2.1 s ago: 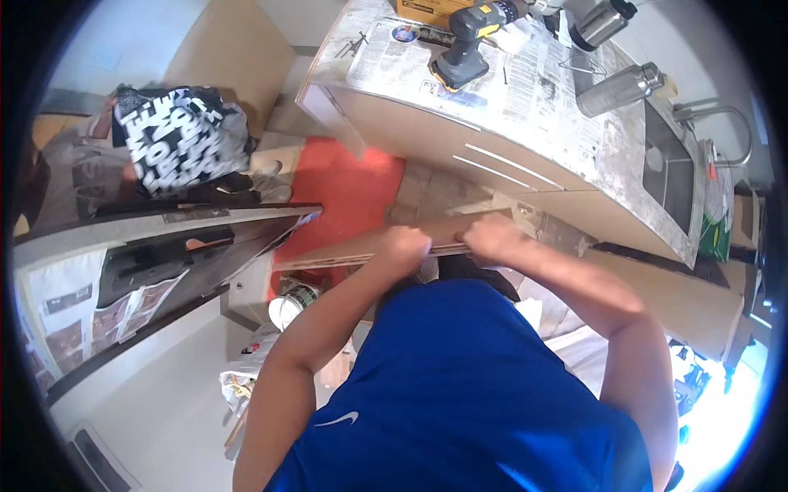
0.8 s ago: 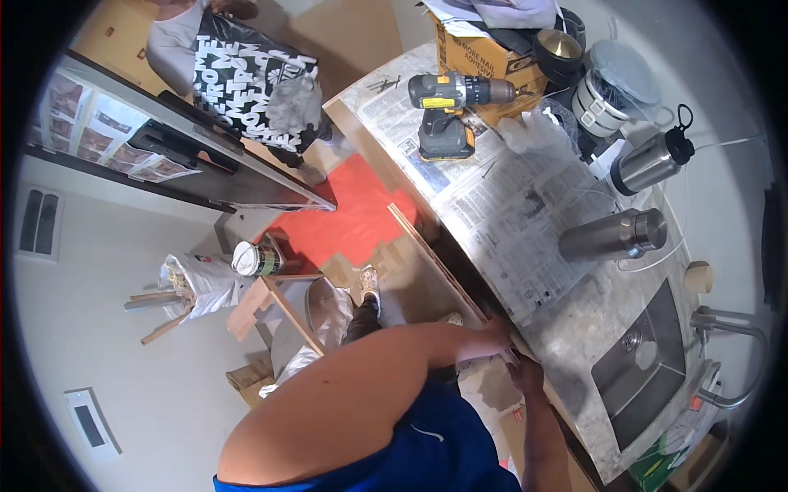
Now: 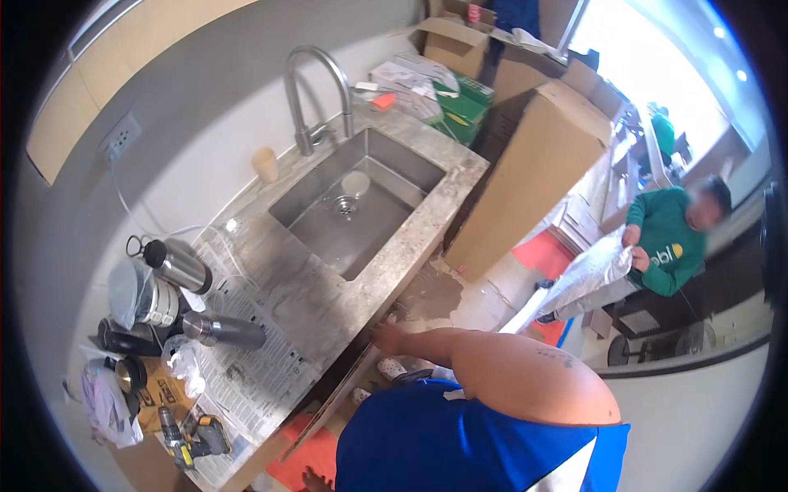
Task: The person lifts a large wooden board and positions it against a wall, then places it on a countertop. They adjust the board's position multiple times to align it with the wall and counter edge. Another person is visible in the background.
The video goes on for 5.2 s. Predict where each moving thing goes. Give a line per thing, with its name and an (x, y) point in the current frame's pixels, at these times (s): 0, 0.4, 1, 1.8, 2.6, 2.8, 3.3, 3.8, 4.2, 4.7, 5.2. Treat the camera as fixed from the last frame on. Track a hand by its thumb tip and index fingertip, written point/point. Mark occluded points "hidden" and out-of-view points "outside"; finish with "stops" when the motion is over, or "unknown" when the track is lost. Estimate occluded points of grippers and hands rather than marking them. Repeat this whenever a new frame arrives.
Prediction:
plywood board: (347, 384) (357, 396) (342, 385) (336, 379) (324, 388) stops
left hand: (309, 458)/(310, 457) (308, 451)/(311, 452) (286, 439)/(288, 447) (273, 423)/(278, 425) (364, 433)/(367, 439) (368, 434)/(372, 440) (367, 419)/(364, 426) (378, 425)/(376, 432) (377, 423)/(376, 430) (376, 424)/(374, 431) (370, 424)/(368, 430)
right hand: (380, 343)/(377, 337) (397, 335)/(397, 330) (385, 321)/(382, 312) (388, 316)/(379, 302) (387, 308)/(375, 293) (380, 306)/(374, 296) (327, 284)/(275, 322) unknown

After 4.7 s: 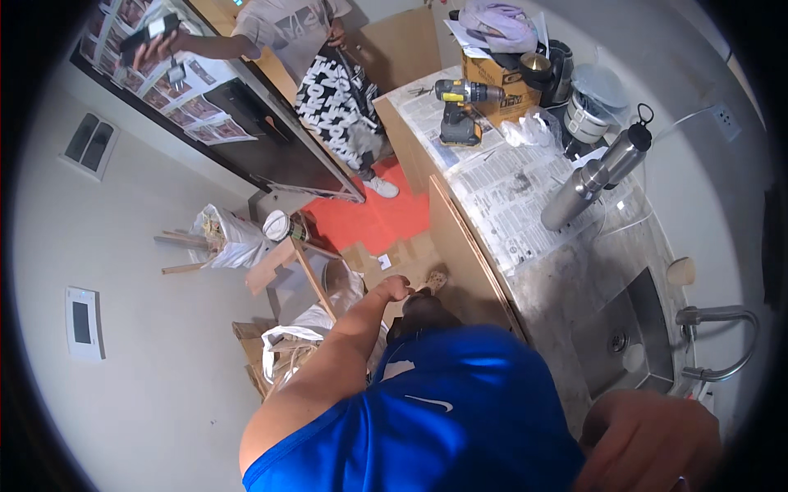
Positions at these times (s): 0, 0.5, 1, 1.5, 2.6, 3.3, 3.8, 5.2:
left hand: (415, 293)/(407, 286) (416, 286)/(409, 280) (407, 276)/(403, 268) (430, 229)/(429, 233) (425, 291)/(418, 287) (382, 302)/(377, 296) (352, 263)/(350, 263) (310, 146)/(308, 145)

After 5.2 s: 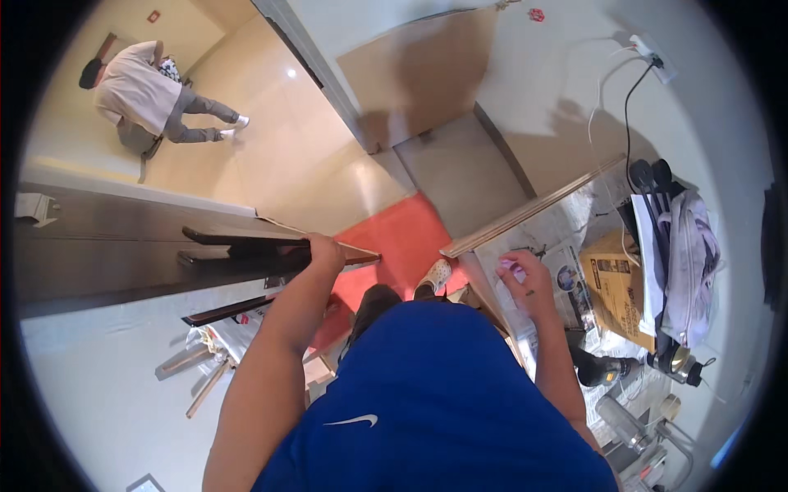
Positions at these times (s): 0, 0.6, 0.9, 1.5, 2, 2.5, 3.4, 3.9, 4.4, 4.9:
plywood board: (419, 80) (419, 80) (419, 80) (419, 80) (420, 74) (426, 75) (425, 75) (426, 81) (400, 98) (365, 132)
plywood board: (529, 212) (529, 212) (529, 212) (529, 212) (518, 212) (523, 208) (523, 196) (527, 207) (524, 204) (505, 186)
dark door with black handle: (185, 252) (127, 290) (165, 159) stops
left hand: (333, 256)/(326, 248) (310, 287)/(302, 282) (304, 272)/(302, 264) (311, 178)/(313, 167) (409, 49)/(408, 27) (404, 44)/(405, 32) (417, 39)/(408, 36) (422, 52)/(412, 47) (390, 73)/(382, 66) (313, 112)/(299, 110)
right hand: (500, 272)/(505, 261) (516, 257)/(521, 248) (512, 225)/(520, 217) (537, 216)/(568, 204) (532, 220)/(568, 210) (529, 216)/(566, 208) (530, 207)/(559, 198) (528, 209)/(535, 223) (523, 202)/(527, 215) (502, 190)/(512, 201)

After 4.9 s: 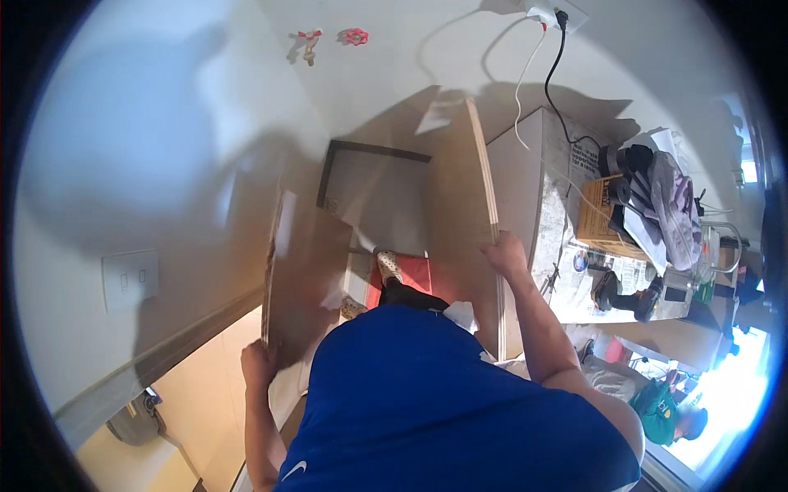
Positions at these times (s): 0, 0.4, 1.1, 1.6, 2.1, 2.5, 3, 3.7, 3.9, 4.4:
plywood board: (305, 280) (298, 329) (279, 372) (258, 391) (263, 391) (264, 391) (262, 397) (259, 379) (267, 379) (276, 372)
plywood board: (465, 221) (421, 235) (354, 277) (342, 308) (329, 328) (317, 320) (309, 279) (303, 211) (298, 197) (291, 179)
left hand: (279, 344)/(266, 353) (280, 393)/(272, 394) (262, 426)/(255, 416) (243, 427)/(238, 419) (235, 430)/(234, 422) (248, 430)/(237, 417) (260, 429)/(251, 419) (254, 415)/(248, 406) stops
right hand: (484, 248)/(494, 243) (449, 270)/(461, 258) (411, 315)/(420, 302) (411, 349)/(407, 332) (378, 356)/(370, 339) (353, 324)/(346, 314) (318, 264)/(312, 266) (305, 193)/(300, 193) (300, 176)/(293, 175) (293, 151)/(284, 151)

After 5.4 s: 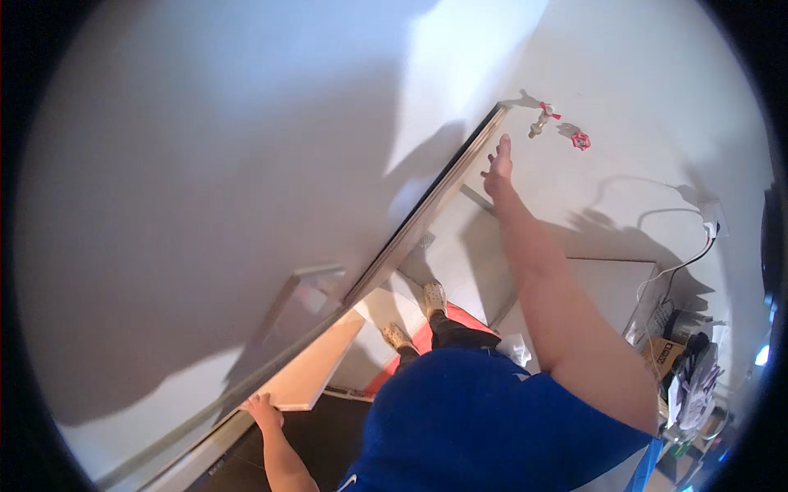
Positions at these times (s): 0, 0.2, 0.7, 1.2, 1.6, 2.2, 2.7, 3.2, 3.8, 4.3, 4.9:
plywood board: (308, 369) (306, 368) (308, 366) (274, 351) (258, 354) (321, 375) (450, 405) (489, 419) (537, 397) (570, 374) (578, 357)
left hand: (271, 406)/(268, 395) (272, 403)/(268, 391) (265, 397)/(264, 384) (231, 367)/(228, 356) (224, 352)/(223, 344) (281, 384)/(280, 375) (393, 411)/(387, 402) (456, 415)/(458, 410) (539, 388)/(537, 386) (580, 361)/(577, 360) (592, 346)/(591, 346)
right hand: (506, 135)/(503, 139) (494, 121)/(484, 121) (485, 182)/(481, 190) (353, 356)/(356, 332) (317, 365)/(309, 331) (381, 377)/(374, 363) (498, 416)/(496, 411) (528, 454)/(529, 449) (521, 468)/(526, 464) (531, 449)/(538, 445) (534, 422)/(541, 420)

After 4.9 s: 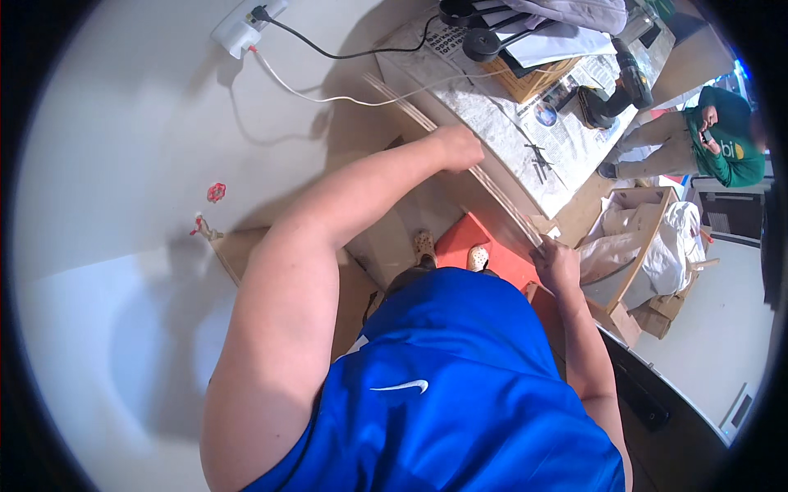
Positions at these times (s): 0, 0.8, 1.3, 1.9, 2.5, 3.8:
plywood board: (465, 182) (437, 164) (446, 168) (456, 159) (464, 171) (461, 167)
left hand: (455, 161)/(456, 161) (435, 144)/(436, 144) (451, 139)/(440, 145) (444, 120)/(447, 130) (459, 134)/(443, 143) (474, 149)/(469, 154)
right hand: (535, 252)/(540, 239) (506, 227)/(512, 217) (533, 255)/(552, 244) (542, 242)/(540, 252) (546, 238)/(541, 247) (529, 246)/(527, 241)

